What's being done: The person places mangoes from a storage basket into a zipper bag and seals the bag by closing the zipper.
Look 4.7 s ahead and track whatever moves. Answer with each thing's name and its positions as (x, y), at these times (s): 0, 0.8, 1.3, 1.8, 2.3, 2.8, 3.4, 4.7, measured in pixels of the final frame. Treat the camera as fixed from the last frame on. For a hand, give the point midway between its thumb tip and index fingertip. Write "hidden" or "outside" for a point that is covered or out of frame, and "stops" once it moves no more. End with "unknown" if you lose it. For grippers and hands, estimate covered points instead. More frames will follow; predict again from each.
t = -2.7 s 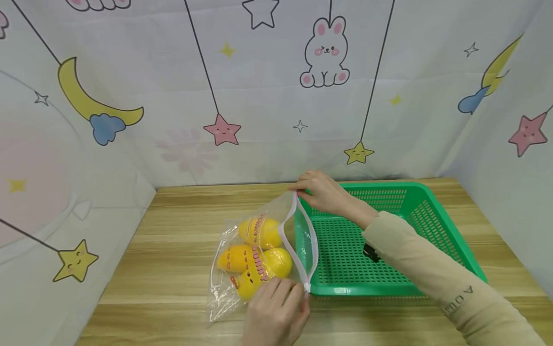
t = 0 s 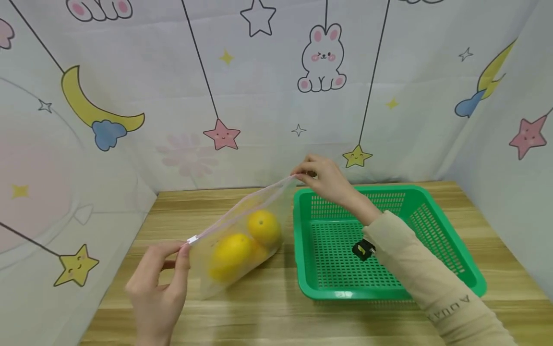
left hand: (185, 245) (201, 245) (200, 245) (201, 247) (199, 247) (199, 247) (200, 248) (195, 254)
right hand: (288, 177) (220, 226) (201, 246) (201, 244) (199, 244) (202, 242) (205, 243) (218, 232)

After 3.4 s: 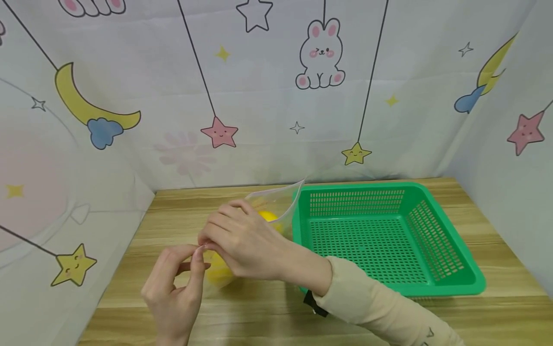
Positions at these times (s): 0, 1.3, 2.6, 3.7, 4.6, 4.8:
left hand: (197, 248) (192, 254) (189, 256) stops
right hand: (202, 242) (215, 232) (230, 219) (238, 212) (247, 205) (250, 205)

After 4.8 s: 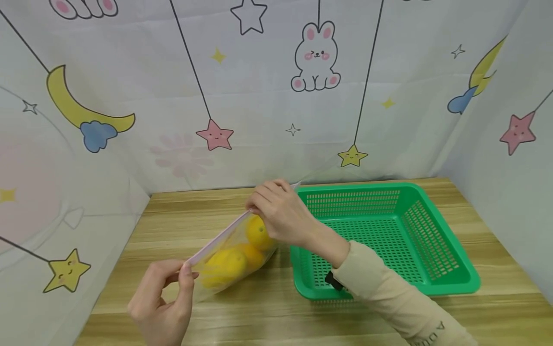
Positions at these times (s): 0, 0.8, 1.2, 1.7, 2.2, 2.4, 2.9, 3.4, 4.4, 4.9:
right hand: (246, 207) (253, 203) (257, 201) (261, 199) (263, 197) (265, 197) (268, 195) (273, 193) (279, 191) (283, 189)

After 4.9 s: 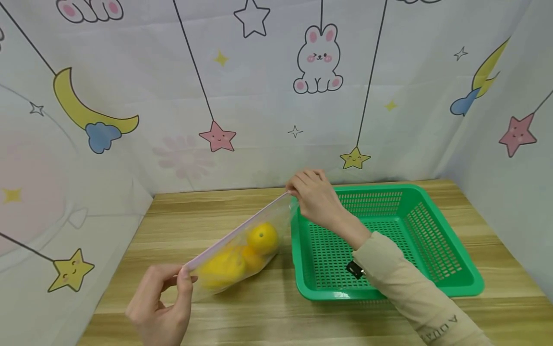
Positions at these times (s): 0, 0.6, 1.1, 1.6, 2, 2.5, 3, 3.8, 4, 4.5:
clear zipper bag of mangoes: (243, 249) (242, 249) (242, 249) (243, 251) (242, 251) (250, 254) (256, 259) (259, 262) stops
left hand: (181, 265) (181, 266) (181, 267) (181, 270) (185, 275) (211, 279) (240, 293) (246, 288) (232, 273) (221, 234)
right hand: (285, 190) (287, 190) (287, 190) (285, 190) (277, 188) (283, 204) (267, 236) (277, 243) (279, 243) (286, 239)

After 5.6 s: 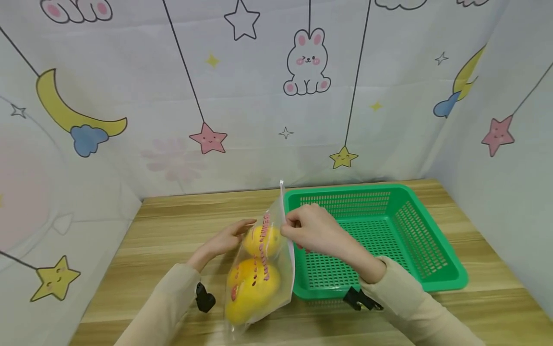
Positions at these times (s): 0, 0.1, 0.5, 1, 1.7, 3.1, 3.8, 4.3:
clear zipper bag of mangoes: (260, 264) (260, 265) (262, 265) (265, 266) (265, 267) (242, 270) (230, 265) (224, 259)
left hand: (246, 227) (248, 228) (249, 235) (242, 240) (227, 251) (190, 283) (172, 295) (166, 297)
right hand: (288, 234) (288, 234) (289, 232) (287, 227) (278, 222) (254, 212) (247, 205) (243, 200)

